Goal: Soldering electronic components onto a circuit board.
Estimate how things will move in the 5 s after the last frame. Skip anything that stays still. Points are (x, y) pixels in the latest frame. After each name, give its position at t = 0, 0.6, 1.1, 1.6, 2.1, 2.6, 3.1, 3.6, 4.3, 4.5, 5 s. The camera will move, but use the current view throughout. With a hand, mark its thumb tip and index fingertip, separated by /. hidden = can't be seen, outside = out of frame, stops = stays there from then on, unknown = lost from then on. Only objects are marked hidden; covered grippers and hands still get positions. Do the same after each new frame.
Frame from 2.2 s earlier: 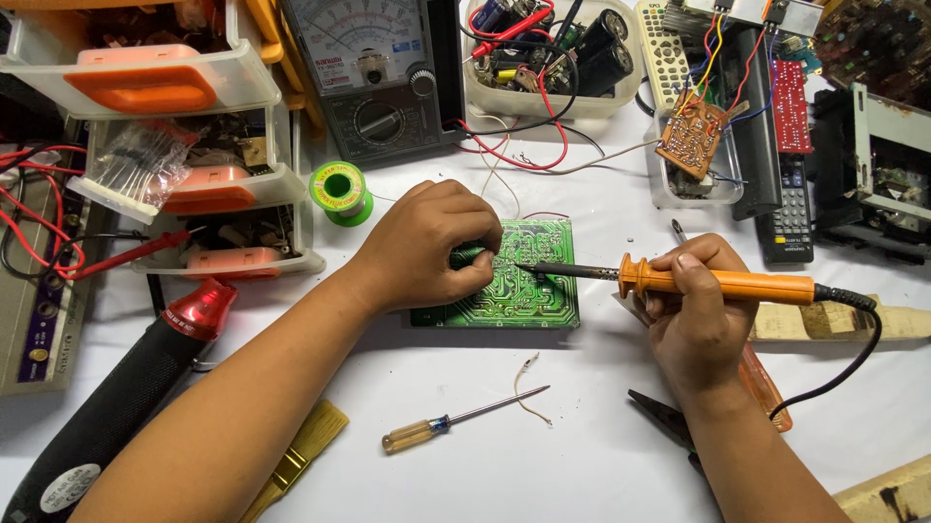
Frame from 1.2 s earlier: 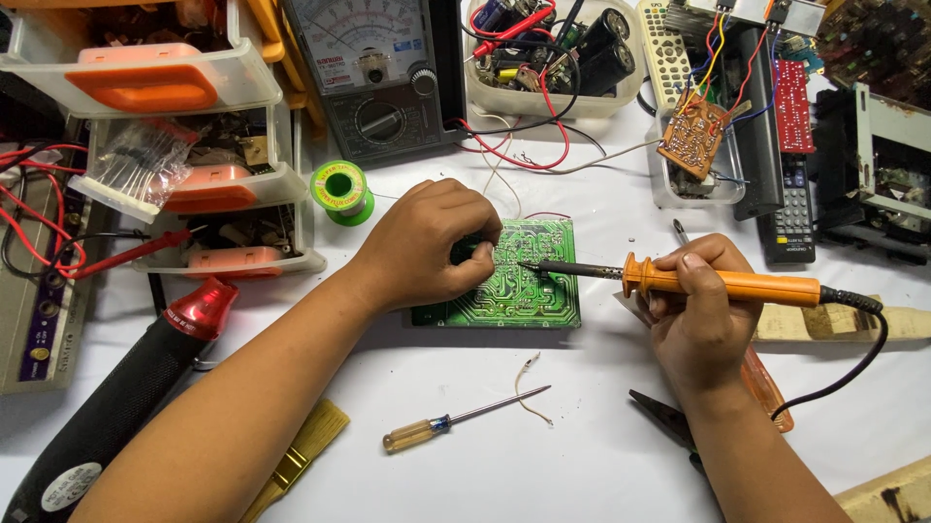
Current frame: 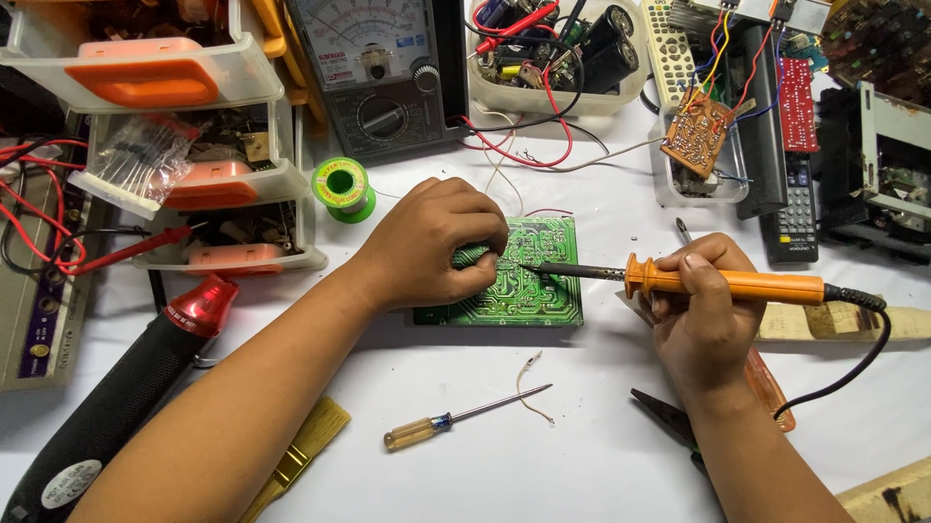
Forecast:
left hand: (489, 257)/(495, 253) (488, 260)/(497, 254) (488, 259)/(495, 254) (485, 254)/(491, 250) (485, 247)/(489, 245) (484, 252)/(488, 247) (479, 243)/(478, 235) (483, 239)/(481, 238) (486, 241)/(484, 238) (486, 239)/(484, 239) (486, 233)/(482, 232)
right hand: (688, 262)/(674, 278) (689, 260)/(673, 277) (692, 260)/(679, 277) (690, 260)/(674, 277) (691, 260)/(675, 277) (690, 261)/(672, 276) (685, 253)/(666, 261) (680, 250)/(653, 254) stops

